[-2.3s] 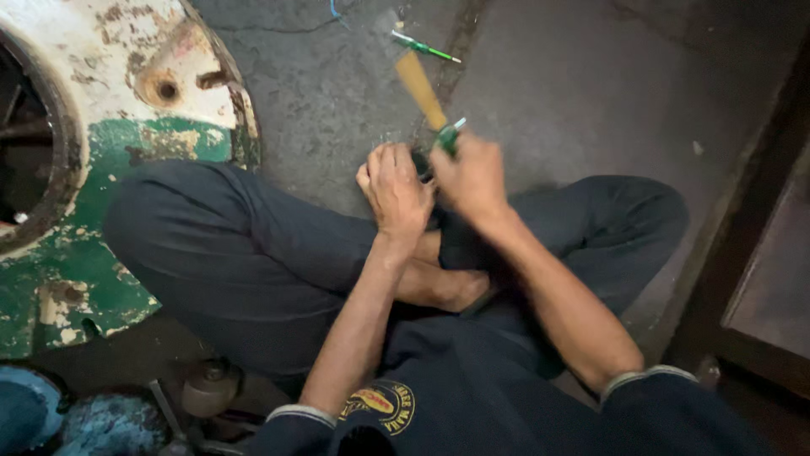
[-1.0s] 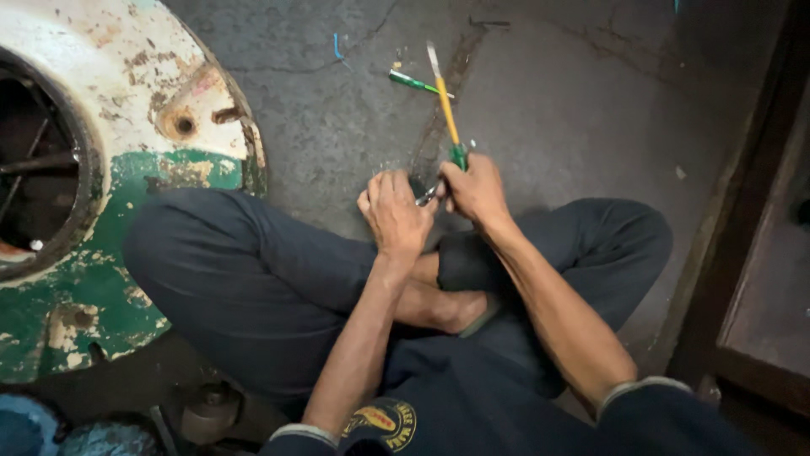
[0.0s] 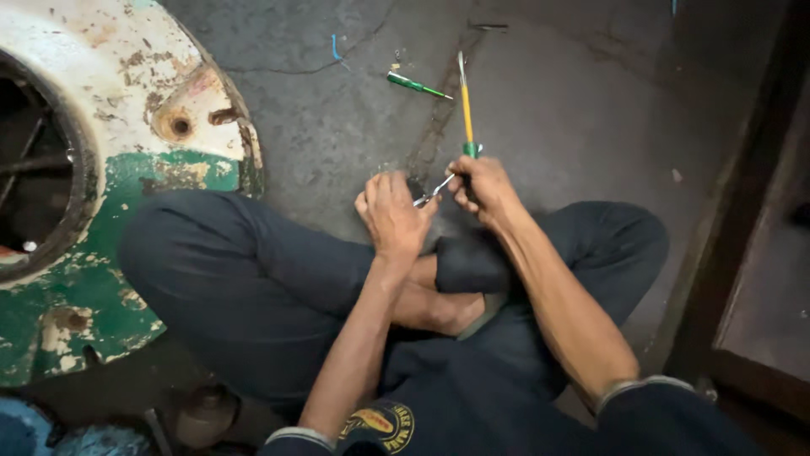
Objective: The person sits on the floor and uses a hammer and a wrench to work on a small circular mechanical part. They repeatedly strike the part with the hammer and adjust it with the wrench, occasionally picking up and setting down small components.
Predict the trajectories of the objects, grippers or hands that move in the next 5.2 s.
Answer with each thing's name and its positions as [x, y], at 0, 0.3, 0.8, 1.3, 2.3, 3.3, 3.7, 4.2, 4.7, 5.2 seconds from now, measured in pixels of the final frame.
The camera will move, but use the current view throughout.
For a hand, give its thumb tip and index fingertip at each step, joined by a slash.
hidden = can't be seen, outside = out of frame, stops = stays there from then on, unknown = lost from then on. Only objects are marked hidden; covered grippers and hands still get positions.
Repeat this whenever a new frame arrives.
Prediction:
long screwdriver with yellow shaft and green handle: [468, 124] [479, 125] [472, 122] [466, 124] [478, 124] [441, 141] [480, 126] [481, 109] [486, 124] [472, 122]

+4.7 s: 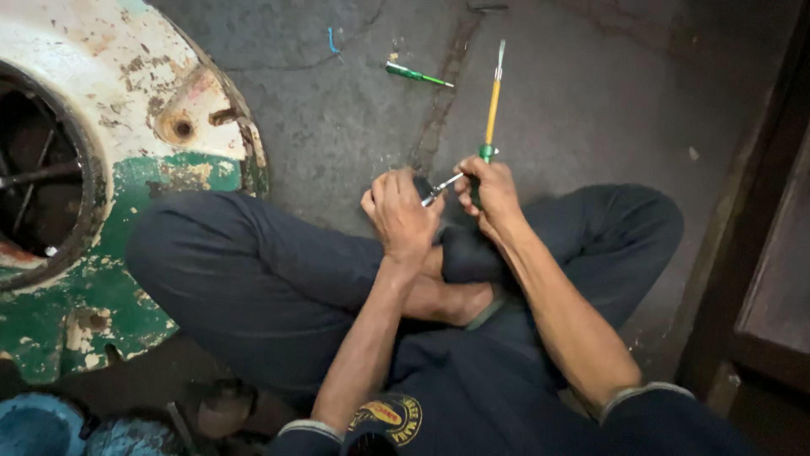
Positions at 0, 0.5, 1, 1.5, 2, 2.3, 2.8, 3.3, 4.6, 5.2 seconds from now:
long screwdriver with yellow shaft and green handle: [491, 123] [476, 122] [465, 126] [448, 132] [391, 188] [467, 136] [468, 139] [473, 133] stops
small silver wrench: [454, 179] [449, 182] [445, 184] [447, 182] [462, 173] [470, 168] [485, 159] [495, 162] [492, 170] [490, 161]
small black wheel with metal bracket: [418, 189] [420, 188] [419, 189] [417, 188] [425, 183] [429, 181] [420, 184] [417, 191] [443, 170] [447, 169]
left hand: [438, 195]/[413, 173] [443, 195]/[415, 172] [445, 193]/[413, 175] [440, 193]/[413, 178] [419, 179]/[414, 173] [444, 193]/[414, 179] [441, 192]/[419, 163] [430, 210]/[411, 181] [460, 188]/[441, 146] [457, 191]/[442, 150]
right hand: [465, 163]/[457, 173] [458, 168]/[450, 177] [451, 169]/[446, 180] [445, 171]/[449, 184] [421, 199]/[431, 187] [458, 168]/[461, 167] [504, 146]/[499, 140] [503, 164]/[503, 157] [519, 161]/[505, 162] [517, 145]/[503, 151]

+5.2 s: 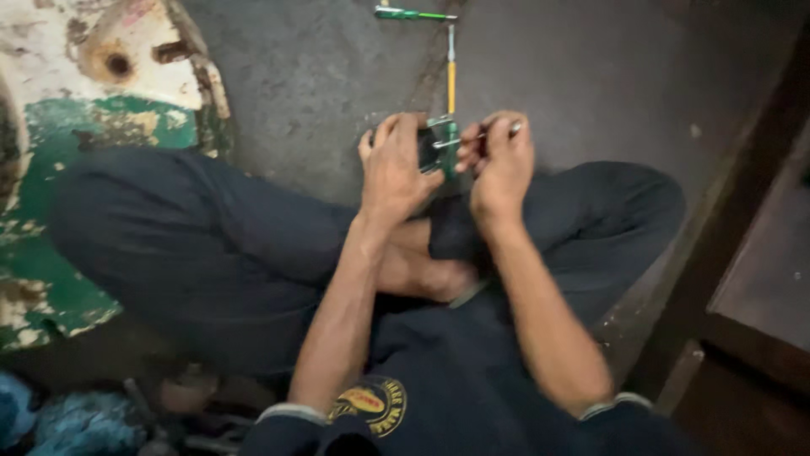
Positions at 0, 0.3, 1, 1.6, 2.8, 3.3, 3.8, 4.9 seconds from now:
long screwdriver with yellow shaft and green handle: [452, 101] [452, 101] [452, 101] [434, 120] [455, 171] [456, 164] [458, 162] [454, 167]
small silver wrench: [473, 137] [474, 142] [482, 124] [364, 87] [374, 74] [368, 73] [391, 73] [400, 76]
small black wheel with metal bracket: [427, 146] [428, 146] [426, 142] [381, 140] [379, 121] [372, 122] [372, 118] [377, 113]
left hand: [438, 170]/[421, 124] [440, 164]/[425, 123] [433, 168]/[440, 140] [394, 135]/[364, 112] [402, 123]/[370, 110] [399, 124]/[369, 116] [396, 122]/[374, 109] [401, 120]/[379, 100]
right hand: [503, 119]/[488, 126] [503, 118]/[487, 130] [472, 113]/[468, 123] [431, 162]/[452, 148] [482, 204]/[477, 178] [489, 192]/[482, 165] [498, 182]/[472, 187] [464, 187]/[489, 198]

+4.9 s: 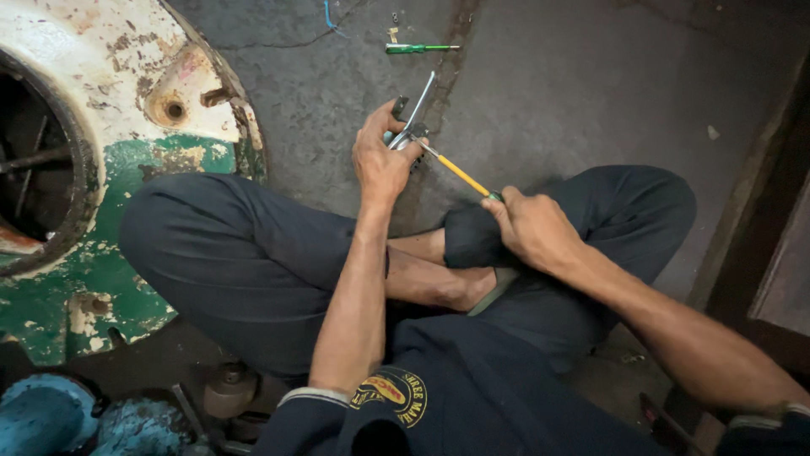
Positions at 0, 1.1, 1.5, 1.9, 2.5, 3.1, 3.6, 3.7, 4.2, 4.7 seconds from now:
long screwdriver with yellow shaft and green handle: [475, 184] [470, 184] [468, 185] [466, 185] [477, 191] [464, 105] [503, 84] [513, 87] [511, 93] [499, 85]
small silver wrench: [420, 101] [419, 119] [418, 120] [415, 119] [426, 132] [436, 144] [464, 125] [469, 127] [463, 131] [458, 133]
small black wheel with metal bracket: [400, 137] [397, 137] [397, 137] [395, 136] [399, 140] [422, 167] [433, 171] [432, 166] [424, 154] [431, 151]
left hand: [422, 142]/[401, 124] [419, 141]/[397, 105] [419, 142]/[398, 104] [419, 142]/[398, 103] [422, 145]/[398, 102] [435, 183]/[415, 150] [431, 197]/[425, 121] [428, 188]/[433, 116] [448, 168]/[432, 144] [453, 167]/[444, 146]
right hand: [485, 202]/[510, 211] [473, 203]/[499, 205] [476, 199]/[497, 208] [477, 196]/[491, 213] [500, 181]/[502, 220] [450, 118]/[445, 126] [477, 106]/[476, 109] [484, 110]/[481, 112] [483, 114]/[479, 111] [473, 115]/[471, 111]

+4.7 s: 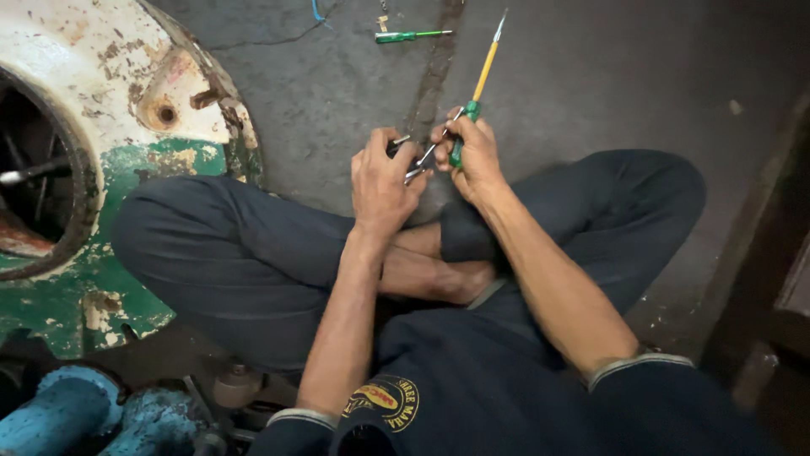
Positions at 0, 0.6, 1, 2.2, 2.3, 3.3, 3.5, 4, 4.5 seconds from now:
long screwdriver with yellow shaft and green handle: [478, 89] [488, 87] [417, 113] [461, 204] [459, 203] [463, 193] [463, 192] [462, 188] [464, 183]
small silver wrench: [439, 138] [431, 156] hidden [378, 119] [377, 119] [377, 118] [378, 119] [394, 119] [409, 98]
small black wheel with metal bracket: [405, 160] [402, 162] [400, 153] [386, 145] [386, 146] [385, 143] stops
left hand: [429, 175]/[417, 154] [422, 175]/[415, 162] [415, 165]/[417, 145] [413, 151]/[388, 144] [413, 151]/[387, 144] [406, 150]/[388, 138] [404, 151]/[386, 139] [406, 149]/[387, 137] [402, 144]/[387, 133]
right hand: [453, 120]/[452, 115] [454, 129]/[456, 120] [420, 151]/[426, 137] [473, 230]/[480, 204] [471, 228]/[479, 203] [470, 216]/[498, 217] [470, 214]/[495, 213] [472, 201]/[488, 212] [481, 184]/[487, 217]

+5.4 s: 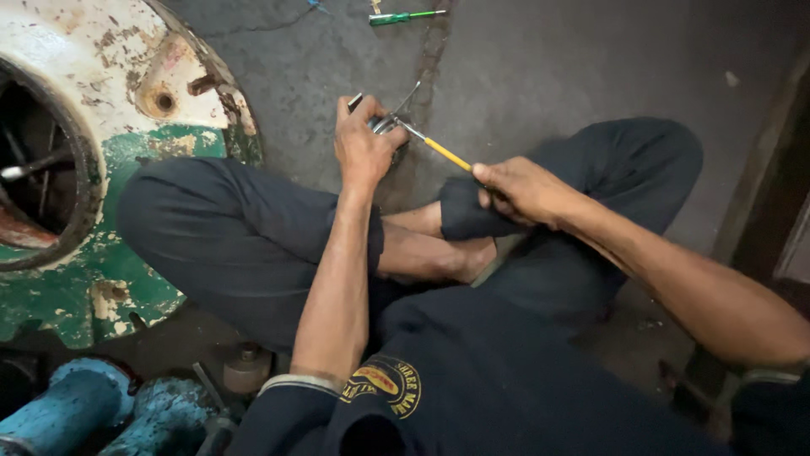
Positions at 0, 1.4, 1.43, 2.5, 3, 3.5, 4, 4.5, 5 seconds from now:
long screwdriver with yellow shaft and green handle: [461, 163] [452, 164] [452, 163] [458, 155] [456, 150] stops
right hand: [476, 165]/[489, 198] [469, 172]/[482, 206] [467, 173]/[481, 204] [463, 172]/[484, 169] [460, 167]/[479, 163] [460, 163]/[482, 159] [461, 161]/[481, 158] [456, 159]/[477, 158] [456, 155]/[471, 157]

